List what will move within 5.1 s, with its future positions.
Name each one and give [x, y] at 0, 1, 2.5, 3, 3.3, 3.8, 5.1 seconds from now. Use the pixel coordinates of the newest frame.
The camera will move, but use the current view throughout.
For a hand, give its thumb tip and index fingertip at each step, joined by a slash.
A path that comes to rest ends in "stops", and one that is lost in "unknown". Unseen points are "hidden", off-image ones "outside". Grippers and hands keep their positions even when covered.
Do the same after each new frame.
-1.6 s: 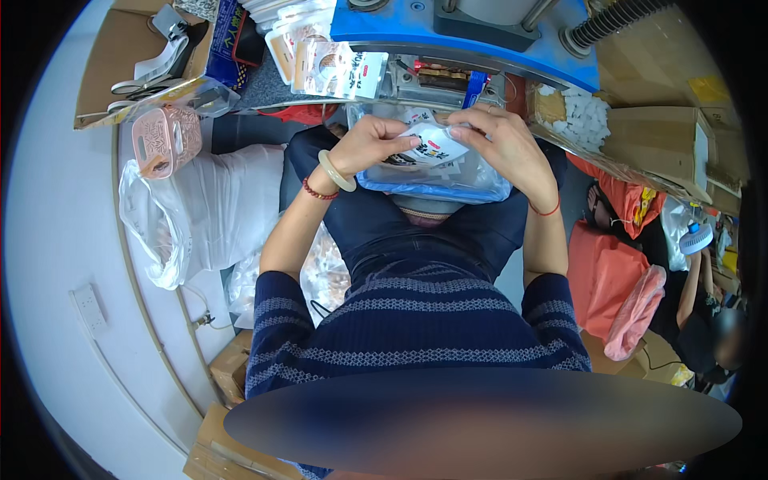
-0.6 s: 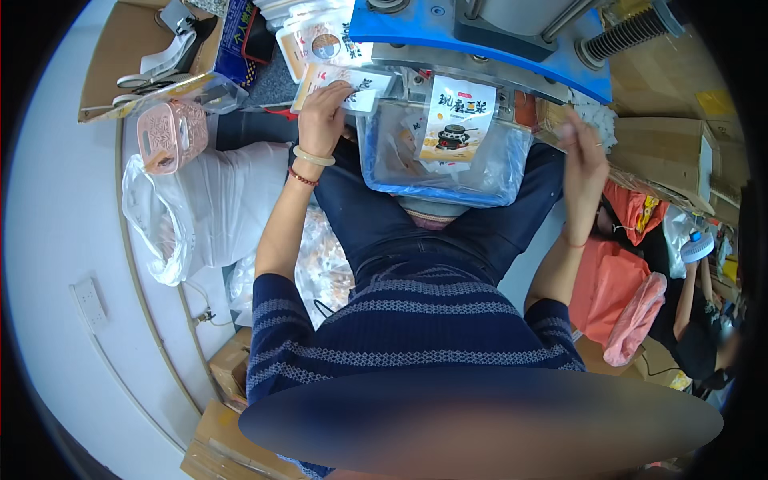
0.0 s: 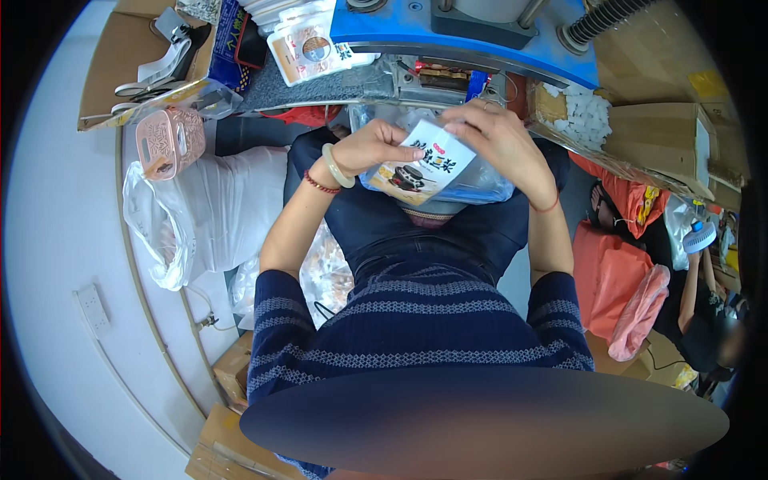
printed white pouch: [420, 163] [447, 114] hidden hidden hidden hidden hidden
printed white pouch: [314, 49] [352, 89] [437, 146] [437, 146] [437, 146] hidden hidden
printed white pouch: hidden hidden [375, 111] [412, 118] [422, 122] [436, 155] [429, 131]
printed white pouch: hidden hidden hidden hidden hidden [314, 50] [378, 101]
white plastic spout: hidden hidden [482, 141] [461, 135] [471, 117] [460, 104] hidden
left hand: [420, 150]/[423, 155] [339, 111]/[351, 90] [359, 118]/[363, 107] [409, 127]/[409, 122] [421, 135]/[419, 129] [435, 144]/[443, 141] [359, 116]/[366, 100]
right hand: [460, 121]/[457, 107] [491, 131]/[494, 117] [486, 141]/[491, 129] [458, 144]/[457, 130] [477, 119]/[480, 102] [483, 103]/[486, 92] [457, 154]/[457, 139]

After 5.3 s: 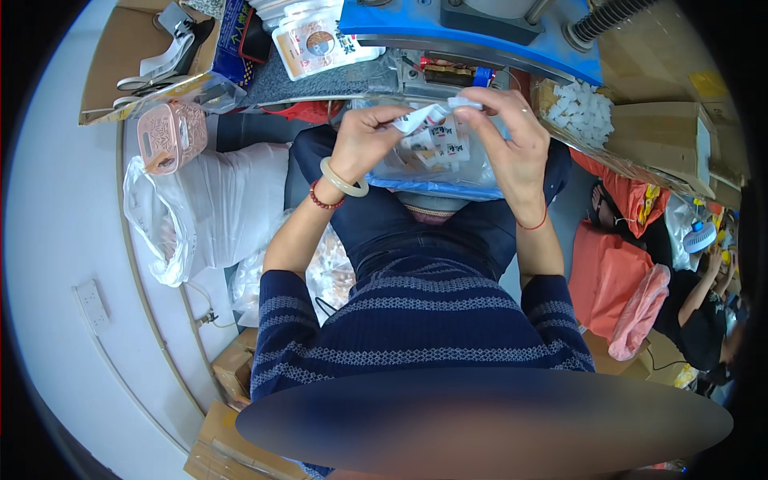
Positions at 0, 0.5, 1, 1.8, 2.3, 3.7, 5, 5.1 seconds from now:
printed white pouch: [419, 118] [447, 116] [453, 116] hidden hidden hidden hidden hidden
printed white pouch: [317, 44] [317, 44] [339, 64] [444, 151] [454, 110] hidden hidden hidden
printed white pouch: hidden hidden hidden [325, 42] [320, 41] [439, 136] stops
bunch of printed pouches: hidden hidden hidden hidden hidden hidden [232, 32] [217, 36]
white plastic spout: hidden hidden [570, 97] [471, 99] hidden hidden hidden hidden
left hand: [409, 123]/[412, 111] [443, 98]/[451, 101] [361, 96]/[362, 71] [442, 126]/[451, 125] [382, 67]/[370, 50] [381, 64]/[370, 58] [240, 47]/[239, 23] [240, 48]/[238, 25]
right hand: [469, 116]/[472, 96] [543, 97]/[549, 96] [565, 102]/[574, 97] [489, 100]/[493, 88] [568, 99]/[573, 87] [562, 88]/[564, 84] [451, 126]/[454, 111] [448, 128]/[450, 112]

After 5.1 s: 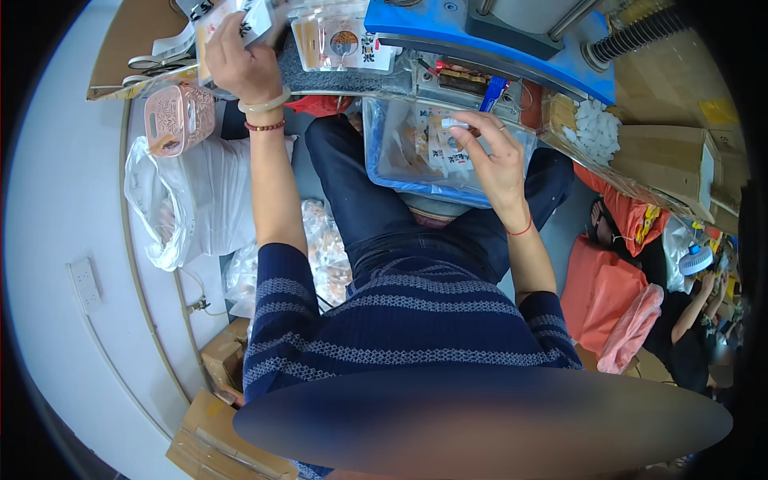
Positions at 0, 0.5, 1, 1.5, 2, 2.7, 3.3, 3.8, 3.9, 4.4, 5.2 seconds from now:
bunch of printed pouches: [236, 26] [339, 44] [339, 44] [339, 44] [339, 44] [339, 44] [339, 44] [339, 44] [339, 44] hidden hidden
printed white pouch: hidden [408, 104] [447, 153] [462, 125] [462, 125] hidden hidden hidden hidden hidden hidden
printed white pouch: hidden hidden hidden hidden [363, 78] [451, 134] [463, 121] [463, 121] [463, 121] hidden hidden
printed white pouch: hidden hidden hidden hidden hidden hidden hidden [382, 84] [400, 94] [441, 150] [463, 121]
printed white pouch: hidden hidden hidden hidden hidden hidden hidden hidden [367, 62] [367, 62] [349, 81]
white plastic spout: [454, 124] [455, 129] [473, 95] hidden hidden hidden hidden hidden hidden hidden hidden
white plastic spout: hidden hidden hidden hidden hidden hidden hidden [578, 126] [537, 140] hidden hidden
left hand: [257, 40]/[257, 17] [395, 114]/[399, 100] [450, 127]/[457, 129] [400, 70]/[397, 66] [360, 95]/[369, 79] [438, 139]/[441, 136] [419, 89]/[418, 85] [366, 100]/[377, 82] [381, 107]/[388, 91] [435, 144]/[439, 141] [349, 101]/[361, 79]
right hand: [456, 134]/[459, 118] [460, 140]/[462, 124] [505, 110]/[507, 97] [556, 104]/[562, 99] [581, 97]/[586, 87] [486, 120]/[488, 103] [563, 101]/[568, 89] [580, 128]/[581, 122] [545, 134]/[546, 124] [482, 118]/[480, 107] [575, 125]/[577, 112]

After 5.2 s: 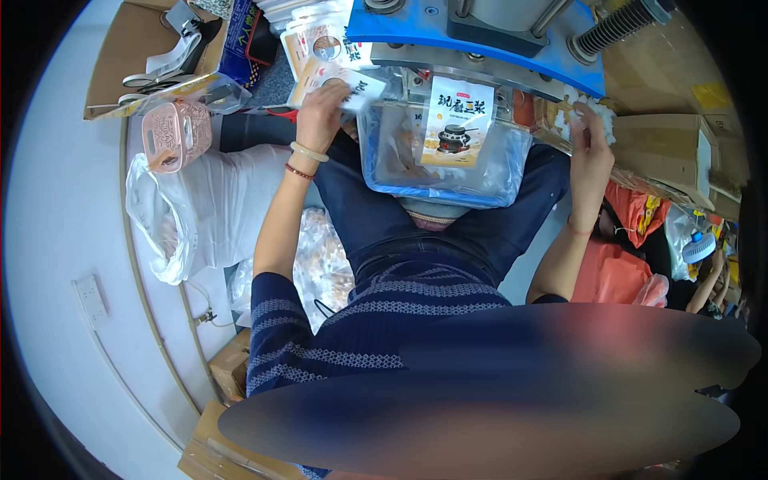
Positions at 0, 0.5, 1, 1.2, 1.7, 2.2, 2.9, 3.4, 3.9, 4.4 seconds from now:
printed white pouch: [341, 86] [429, 123] [453, 123] [460, 121] [460, 121] hidden hidden hidden hidden hidden
printed white pouch: hidden hidden hidden hidden [348, 84] [438, 134] [454, 121] [454, 121] [454, 121] hidden
printed white pouch: hidden hidden hidden hidden hidden [358, 63] [351, 66] [358, 78] [415, 117] [452, 139]
white plastic spout: [575, 113] [456, 113] hidden hidden hidden hidden hidden hidden hidden hidden
white plastic spout: hidden hidden hidden hidden hidden hidden hidden [563, 113] [467, 120] [465, 80]
left hand: [342, 106]/[353, 84] [420, 136]/[419, 125] [450, 106]/[458, 108] [431, 99]/[434, 96] [345, 100]/[356, 84] [420, 137]/[425, 133] [368, 78]/[359, 63] [358, 99]/[365, 80] [404, 126]/[404, 115] [448, 123]/[456, 123]
right hand: [571, 122]/[573, 108] [468, 120]/[468, 105] [548, 109]/[557, 105] [559, 110]/[565, 107] [510, 132]/[514, 120] [468, 115]/[466, 99] [565, 102]/[570, 94] [561, 116]/[567, 106] [471, 135]/[474, 117] [524, 105]/[530, 96]

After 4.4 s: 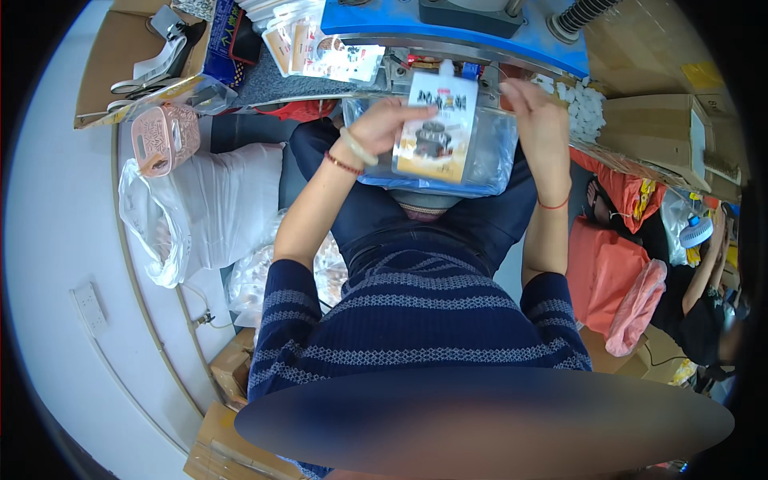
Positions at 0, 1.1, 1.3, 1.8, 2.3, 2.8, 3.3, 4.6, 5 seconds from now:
printed white pouch: [341, 58] [398, 101] [415, 141] [441, 114] [441, 109] hidden hidden hidden hidden
printed white pouch: hidden [345, 64] [345, 64] [345, 64] [358, 84] [417, 155] [440, 111] [423, 132] hidden
printed white pouch: hidden hidden hidden hidden hidden hidden hidden [375, 91] [420, 141]
white plastic spout: hidden hidden hidden hidden hidden hidden hidden [467, 134] [450, 108]
left hand: [431, 112]/[440, 112] [389, 114]/[390, 103] [412, 139]/[415, 137] [427, 97]/[433, 97] [344, 105]/[349, 86] [414, 142]/[418, 142] [421, 88]/[427, 90] [355, 107]/[364, 89] [415, 140]/[420, 135]
right hand: [507, 89]/[513, 80] [439, 98]/[441, 80] [452, 106]/[452, 92] [550, 87]/[553, 80] [510, 120]/[513, 111] [451, 117]/[454, 106] [549, 92]/[555, 71] [479, 134]/[480, 121] [455, 114]/[458, 99]

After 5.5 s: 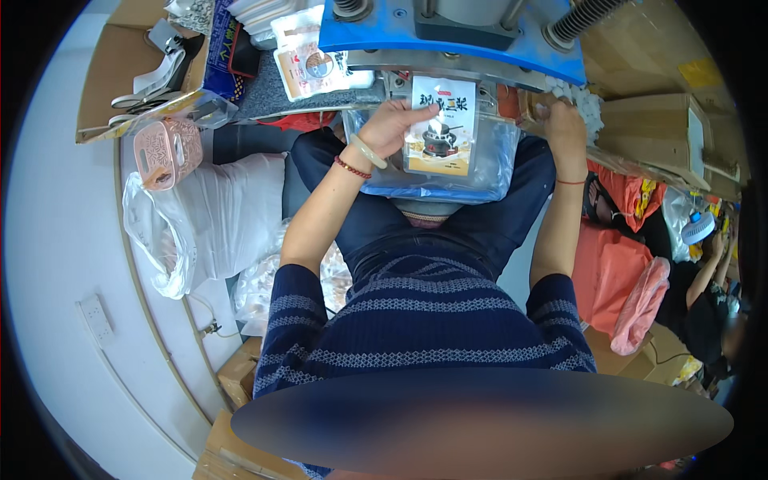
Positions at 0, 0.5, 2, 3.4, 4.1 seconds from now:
printed white pouch: [319, 67] [331, 95] [437, 120] hidden hidden
printed white pouch: hidden hidden [313, 65] [437, 123] [439, 119]
printed white pouch: hidden hidden hidden [324, 61] [348, 92]
left hand: [431, 108]/[438, 109] [329, 117]/[341, 98] [366, 90]/[349, 67] [433, 107]/[442, 108] [337, 121]/[346, 104]
right hand: [546, 107]/[546, 100] [534, 118]/[538, 103] [548, 92]/[550, 76] [532, 95]/[538, 91] [501, 129]/[504, 115]

